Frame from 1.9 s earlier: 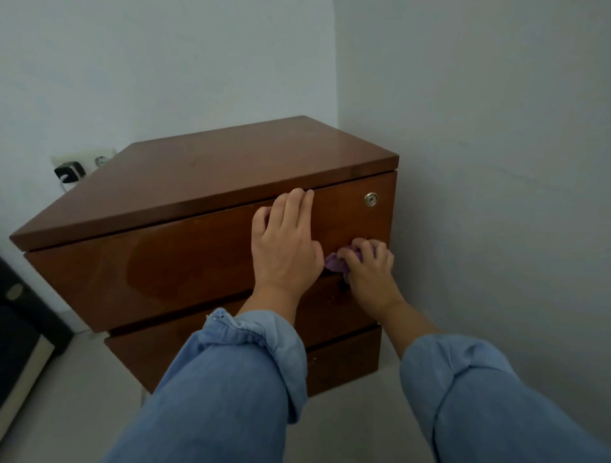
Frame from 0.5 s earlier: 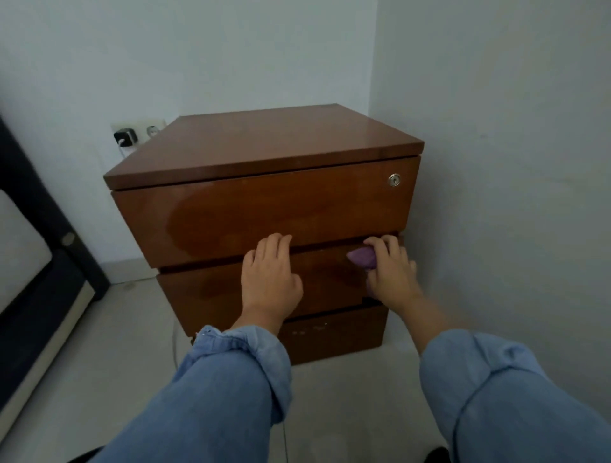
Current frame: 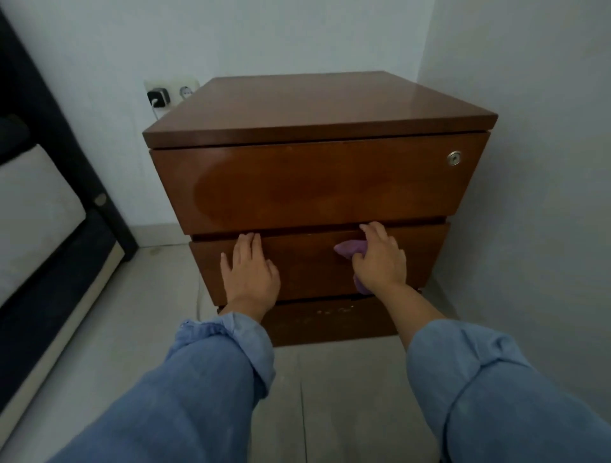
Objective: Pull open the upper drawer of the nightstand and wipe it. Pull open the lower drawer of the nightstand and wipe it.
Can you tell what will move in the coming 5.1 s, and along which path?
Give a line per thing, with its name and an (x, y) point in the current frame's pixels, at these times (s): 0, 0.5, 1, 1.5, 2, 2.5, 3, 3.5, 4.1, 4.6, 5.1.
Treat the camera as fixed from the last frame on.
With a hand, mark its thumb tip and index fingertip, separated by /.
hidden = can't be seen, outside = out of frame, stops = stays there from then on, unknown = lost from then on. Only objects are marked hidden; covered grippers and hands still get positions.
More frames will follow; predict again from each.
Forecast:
purple rag with black cord: (353, 253) (348, 270) (358, 297) (361, 296) (364, 294) (364, 313) (421, 254) (421, 254) (382, 274) (344, 275) (310, 281)
plain wooden drawer: (315, 264) (315, 264) (314, 268) (315, 269) (316, 269) (318, 297) (302, 291) (301, 294) (319, 293) (316, 288) (320, 286)
left hand: (267, 255)/(254, 229) (279, 254)/(258, 230) (282, 250)/(260, 234) (284, 245)/(263, 236) (284, 243)/(262, 239) (284, 249)/(257, 231) (365, 251)/(350, 226) (378, 279)/(363, 234) (347, 278)/(335, 231) (279, 302)/(254, 244) (222, 300)/(180, 256)
right hand: (357, 250)/(362, 222) (349, 263)/(358, 222) (349, 266)/(360, 223) (349, 259)/(361, 222) (351, 256)/(361, 220) (349, 275)/(357, 224) (413, 216)/(442, 207) (429, 240)/(436, 226) (388, 257)/(390, 228) (354, 260)/(355, 236) (316, 267)/(316, 240)

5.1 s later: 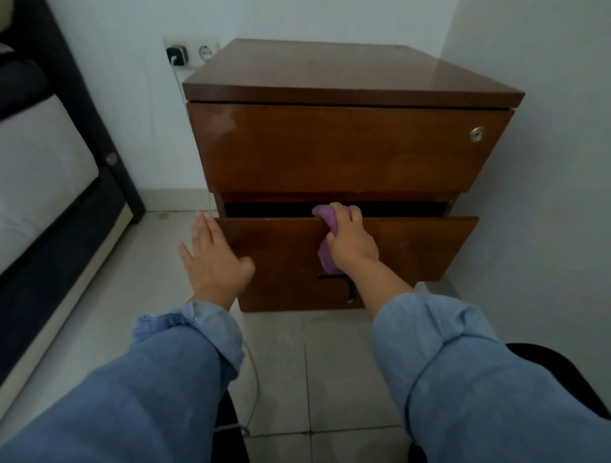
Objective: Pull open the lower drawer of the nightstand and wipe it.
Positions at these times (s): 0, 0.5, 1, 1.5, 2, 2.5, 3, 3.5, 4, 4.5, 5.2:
purple rag with black cord: (327, 243) (275, 245) (268, 247) (236, 250) (329, 258) (326, 252) (416, 227) (414, 251) (365, 217) (357, 266) (324, 241)
plain wooden drawer: (334, 250) (338, 250) (336, 249) (336, 247) (337, 250) (328, 233) stops
left hand: (244, 254)/(207, 210) (240, 245)/(204, 213) (224, 255)/(205, 228) (214, 242)/(219, 234) (266, 267)/(248, 227) (275, 250)/(254, 211) (341, 247)/(353, 203) (335, 248)/(354, 207) (303, 248)/(318, 201) (304, 247)/(314, 200) (278, 249)/(284, 208)
right hand: (334, 231)/(335, 205) (282, 230)/(279, 201) (272, 228)/(270, 199) (234, 227)/(220, 207) (338, 238)/(359, 218) (333, 230)/(346, 211) (444, 216)/(457, 220) (426, 247)/(425, 262) (377, 215)/(401, 213) (382, 263)/(389, 271) (331, 246)/(312, 235)

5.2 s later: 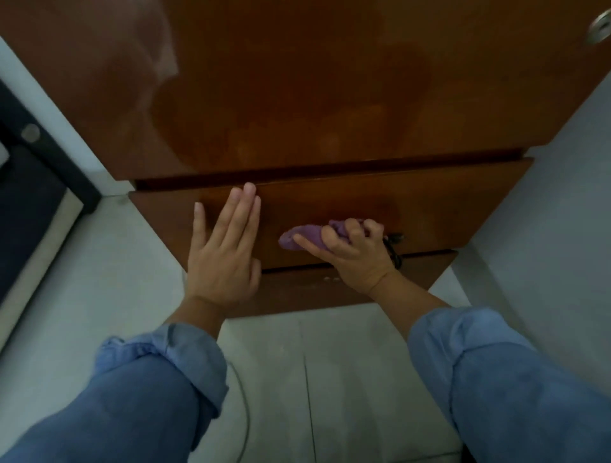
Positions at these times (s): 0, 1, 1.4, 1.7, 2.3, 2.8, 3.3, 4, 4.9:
purple rag with black cord: (320, 235) (297, 250) (199, 199) (222, 245) (328, 307) (399, 292) (434, 282) (439, 286) (451, 317)
wooden drawer with white smudges: (315, 288) (315, 288) (315, 288) (315, 288) (315, 288) (317, 289) (323, 287) (324, 288) (328, 301)
left hand: (252, 255)/(253, 192) (195, 259)/(153, 216) (148, 252)/(156, 219) (130, 246)/(152, 221) (217, 291)/(208, 275) (228, 269)/(188, 268) (219, 272)/(201, 279) (212, 274)/(196, 281) (271, 297)/(248, 282)
right hand: (332, 239)/(302, 227) (295, 262)/(265, 256) (226, 213)/(179, 192) (220, 259)/(185, 248) (341, 324)/(329, 279) (417, 257)/(426, 260) (437, 250)/(438, 242) (445, 251)/(453, 251) (461, 274)/(430, 283)

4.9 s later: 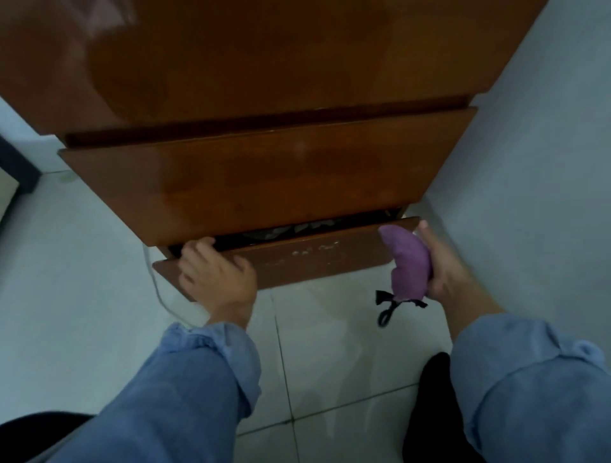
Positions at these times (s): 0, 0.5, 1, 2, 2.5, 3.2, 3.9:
purple rag with black cord: (409, 264) (412, 234) (404, 230) (352, 245) (281, 259) (195, 277) (325, 266)
wooden drawer with white smudges: (294, 260) (288, 263) (283, 263) (291, 262) (289, 263) (279, 267) (287, 266)
left hand: (236, 260)/(212, 246) (332, 276)/(319, 225) (335, 284)/(319, 226) (251, 295)/(228, 243) (200, 285)/(158, 253) (154, 281)/(157, 278) (194, 267)/(193, 269)
right hand: (417, 225)/(389, 235) (424, 209)/(426, 206) (396, 243)/(409, 211) (347, 265)/(358, 216) (284, 282)/(285, 227) (198, 298)/(193, 243) (328, 256)/(327, 253)

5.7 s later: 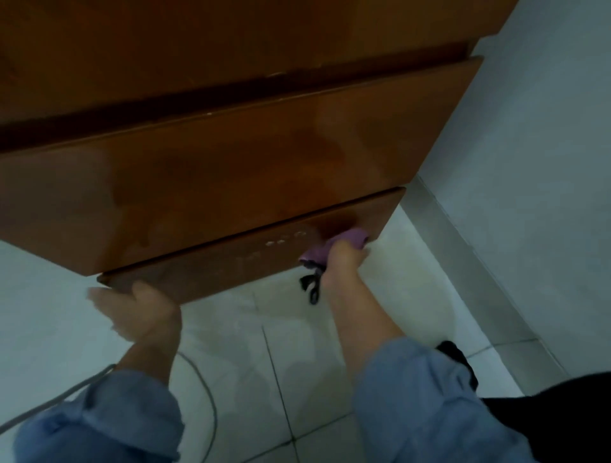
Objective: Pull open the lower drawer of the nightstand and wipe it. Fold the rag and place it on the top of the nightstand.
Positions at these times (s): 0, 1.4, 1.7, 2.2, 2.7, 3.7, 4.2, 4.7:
purple rag with black cord: (329, 250) (263, 297) (335, 233) (164, 294) (225, 250) (82, 392) hidden hidden
left hand: (130, 283)/(99, 284) (93, 281)/(117, 274) (97, 295)/(116, 293) (87, 291)/(121, 279) (81, 293)/(110, 287) (20, 365)/(31, 343) unknown
right hand: (336, 243)/(353, 240) (257, 293)/(266, 276) (358, 225)/(335, 222) (176, 284)/(147, 293) (238, 241)/(221, 237) (30, 377)/(66, 360) unknown

